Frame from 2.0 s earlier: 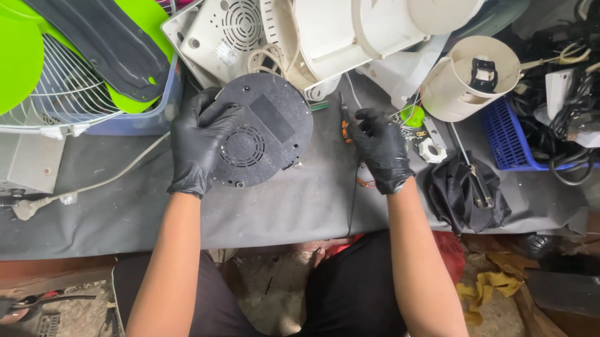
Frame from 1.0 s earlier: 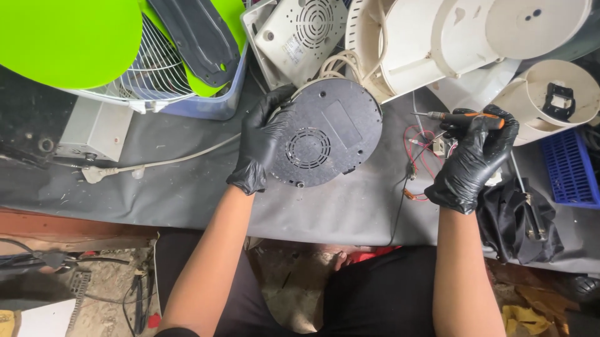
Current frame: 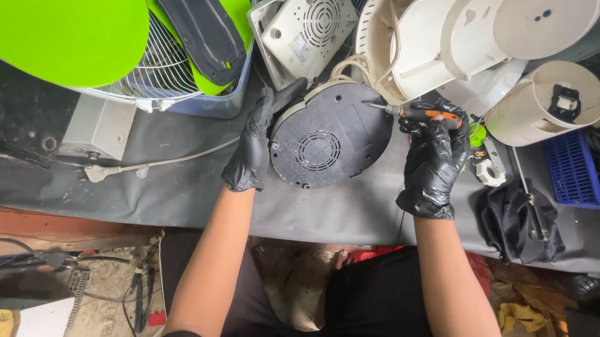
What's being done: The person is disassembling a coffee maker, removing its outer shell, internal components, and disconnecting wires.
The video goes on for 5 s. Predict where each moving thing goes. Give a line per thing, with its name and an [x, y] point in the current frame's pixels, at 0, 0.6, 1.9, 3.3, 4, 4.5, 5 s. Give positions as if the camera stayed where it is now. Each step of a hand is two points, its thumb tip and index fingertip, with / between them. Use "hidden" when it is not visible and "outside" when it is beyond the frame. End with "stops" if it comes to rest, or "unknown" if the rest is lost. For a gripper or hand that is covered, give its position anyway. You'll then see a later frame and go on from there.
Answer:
orange and black screwdriver: [420, 113] [407, 113] [439, 114] hidden hidden hidden hidden
left hand: [285, 91]/[309, 80] [293, 124]/[300, 97] [283, 109]/[288, 92] [280, 112]/[290, 95] [273, 112]/[289, 96] [257, 105]/[289, 91] [265, 110]/[291, 96]
right hand: [437, 114]/[440, 115] [426, 108]/[430, 113] [461, 107]/[461, 105] [380, 114]/[384, 109] [333, 116]/[381, 100] [347, 115]/[382, 104] [327, 131]/[370, 97]

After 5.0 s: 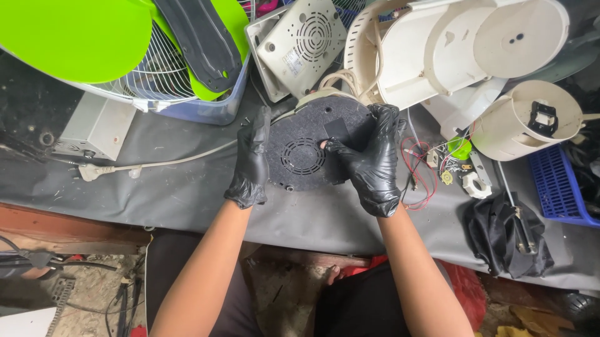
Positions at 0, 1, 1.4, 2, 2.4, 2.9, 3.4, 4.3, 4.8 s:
round black and cream coffee maker base: [317, 140] [311, 138] [310, 140] [310, 143] [310, 144] [310, 142] [310, 140] [306, 135] [303, 135]
left hand: [262, 115]/[288, 104] [267, 121]/[286, 105] [296, 104]/[300, 88] [309, 107]/[310, 90] [309, 107]/[306, 92] [301, 103]/[297, 87] [289, 98]/[286, 84] [279, 93]/[275, 84] [275, 94]/[273, 87]
right hand: [321, 138]/[363, 107] [296, 122]/[343, 72] [310, 138]/[343, 86] [304, 137]/[333, 80] [303, 151]/[330, 90] [301, 137]/[332, 74] [320, 144]/[347, 101] [324, 136]/[348, 105] [314, 150]/[345, 96]

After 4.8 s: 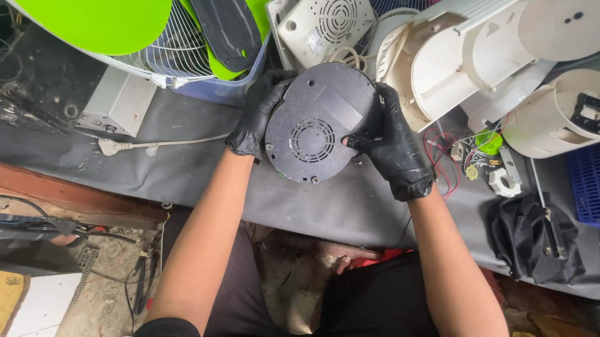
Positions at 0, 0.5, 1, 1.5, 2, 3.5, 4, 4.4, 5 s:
round black and cream coffee maker base: [322, 123] [324, 123] [322, 120] [321, 119] [321, 121] [320, 122] [320, 122] [313, 124] [324, 104]
left hand: [296, 80]/[293, 73] [296, 82]/[292, 76] [292, 82]/[289, 75] [290, 82]/[286, 75] [289, 85]/[290, 78] [291, 83]/[291, 74] [290, 82]/[288, 72] [292, 81]/[288, 69] [331, 82]/[317, 52]
right hand: [333, 138]/[369, 83] [349, 134]/[375, 83] [349, 140]/[362, 118] [350, 158]/[364, 115] [356, 122]/[366, 104] [283, 162]/[267, 96] [291, 151]/[264, 100] [295, 157]/[290, 88] [340, 112]/[351, 78]

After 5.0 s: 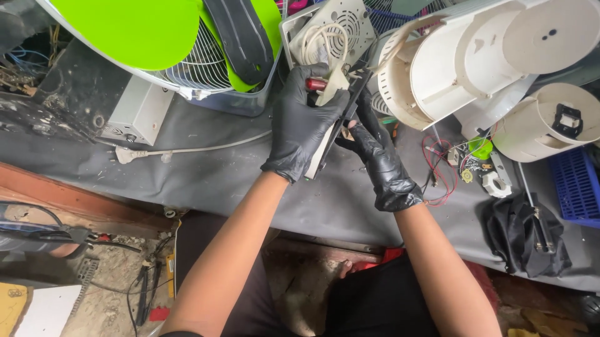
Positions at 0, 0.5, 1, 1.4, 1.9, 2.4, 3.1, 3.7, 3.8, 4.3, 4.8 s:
round black and cream coffee maker base: [336, 120] [345, 120] [342, 119] [347, 121] [359, 114] [359, 117] [353, 116] [349, 119] [338, 120] [307, 112] [321, 122]
left hand: [343, 101]/[331, 74] [357, 110]/[341, 75] [357, 108]/[335, 69] [364, 116]/[343, 68] [375, 113]/[366, 81] [360, 105]/[364, 86] [350, 110]/[365, 87] [351, 105]/[363, 87] [338, 101]/[351, 83] [299, 120]/[287, 72] [289, 129]/[285, 118]
right hand: [351, 127]/[359, 96] [347, 138]/[351, 105] [355, 108]/[356, 96] [364, 108]/[360, 102] [369, 111]/[364, 110] [368, 104]/[362, 102] [352, 125]/[349, 123] [352, 122]/[349, 121] [347, 117]/[341, 113] [326, 143]/[323, 122] [353, 136]/[364, 117]

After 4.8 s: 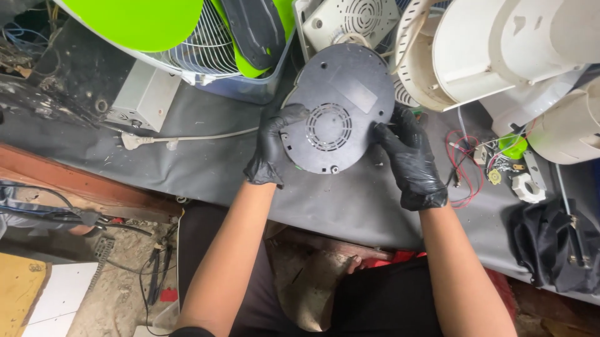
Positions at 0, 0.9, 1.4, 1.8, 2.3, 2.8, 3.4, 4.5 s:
round black and cream coffee maker base: [337, 108] [349, 108] [335, 116] [346, 111] [341, 109] [341, 109] [352, 114] [347, 123]
thin green-handled screwdriver: [415, 113] [415, 113] [415, 113] [415, 113] hidden hidden [423, 130] [378, 157]
large white coffee maker shell: [502, 42] [502, 42] [502, 42] [502, 42] [502, 42] [520, 44] [526, 43] [526, 43]
left hand: [302, 115]/[299, 102] [316, 117]/[314, 100] [308, 121]/[290, 80] [370, 115]/[371, 83] [407, 137]/[412, 117] [407, 119]/[418, 97] [372, 97]/[367, 52] [397, 69]/[372, 68]
right hand: [371, 124]/[384, 104] [380, 120]/[390, 106] [389, 132]/[392, 118] [433, 139]/[429, 129] [420, 126]/[420, 114] [395, 120]/[399, 96] [421, 135]/[419, 126] [380, 123]/[370, 135]

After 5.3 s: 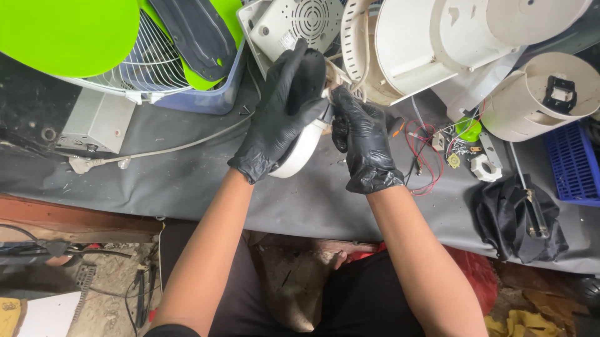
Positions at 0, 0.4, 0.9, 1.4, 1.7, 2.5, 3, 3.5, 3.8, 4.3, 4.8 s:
round black and cream coffee maker base: [298, 117] [298, 116] [305, 121] [308, 119] [304, 119] [313, 118] [315, 123] [311, 123] stops
thin green-handled screwdriver: [339, 126] [338, 130] [351, 133] [355, 142] [358, 124] [374, 147] [374, 149] [373, 148] [377, 146] [368, 145] [382, 153]
left hand: [326, 111]/[303, 46] [320, 109]/[323, 57] [343, 103]/[349, 77] [329, 77]/[328, 77] [332, 75]/[323, 80] [346, 78]/[330, 88] [353, 89]/[334, 97] [348, 86]/[336, 73] [349, 84]/[333, 69] [350, 89]/[350, 44] [354, 93]/[347, 71]
right hand: [341, 90]/[338, 110] [337, 100]/[335, 113] [350, 107]/[345, 115] [342, 103]/[347, 119] [355, 104]/[345, 114] [382, 156]/[373, 144] [400, 165]/[380, 150] [387, 163]/[373, 149] [403, 164]/[381, 147] [381, 157]/[370, 146] [377, 162]/[367, 150]

